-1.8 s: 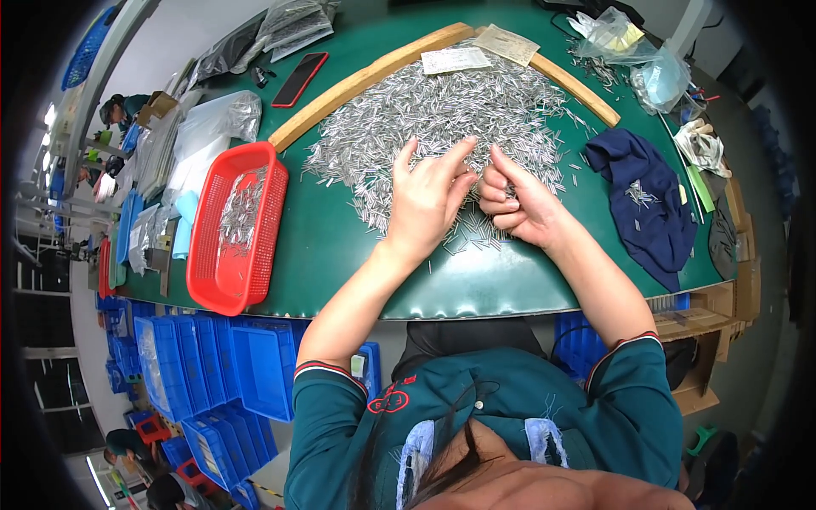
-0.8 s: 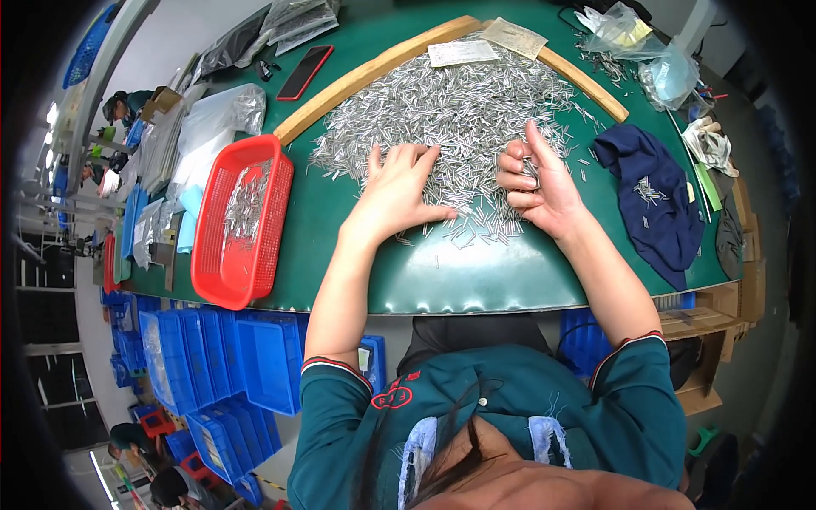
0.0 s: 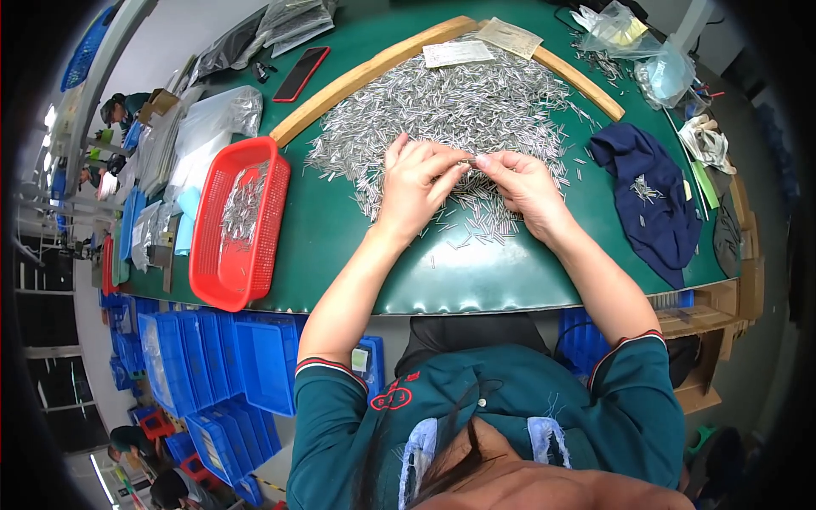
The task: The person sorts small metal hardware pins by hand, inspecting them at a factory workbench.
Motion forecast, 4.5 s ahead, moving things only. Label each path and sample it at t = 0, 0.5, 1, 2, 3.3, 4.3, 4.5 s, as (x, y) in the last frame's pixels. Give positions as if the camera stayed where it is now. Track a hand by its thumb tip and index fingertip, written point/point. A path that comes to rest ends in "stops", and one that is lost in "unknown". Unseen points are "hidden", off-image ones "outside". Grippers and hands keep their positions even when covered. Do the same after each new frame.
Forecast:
handful of small metal pins: (482, 162) (480, 162) (477, 162) (490, 175) (493, 183) (525, 173) (524, 175)
right hand: (482, 159)/(473, 167) (480, 163)/(474, 167) (485, 160)/(475, 165) (473, 181)/(478, 165) (488, 161)/(484, 178) (520, 126)/(517, 156) (512, 132)/(494, 151)

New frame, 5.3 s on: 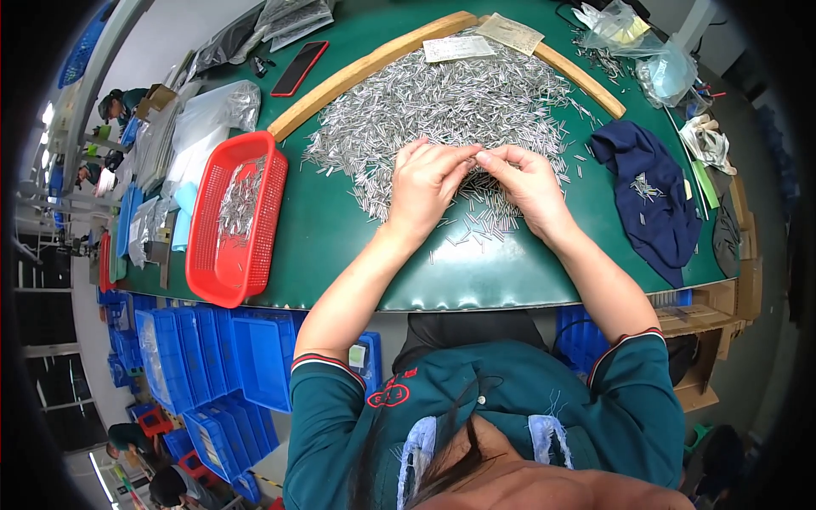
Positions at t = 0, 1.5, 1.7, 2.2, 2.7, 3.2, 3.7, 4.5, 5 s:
handful of small metal pins: (481, 156) (484, 167) (485, 166) (487, 164) (508, 182) (507, 182) (532, 161) (573, 130) (560, 125)
left hand: (465, 164)/(472, 152) (481, 184)/(483, 150) (482, 186)/(484, 151) (482, 185)/(484, 150) (484, 187)/(495, 155) (475, 176)/(473, 127) (473, 180)/(469, 128) (539, 216)/(518, 190) (526, 217)/(520, 199)
right hand: (483, 156)/(475, 161) (490, 151)/(485, 166) (492, 150)/(486, 166) (493, 149)/(487, 163) (498, 140)/(494, 168) (493, 143)/(489, 171) (522, 125)/(510, 143) (581, 93)/(573, 111) (567, 91)/(558, 106)

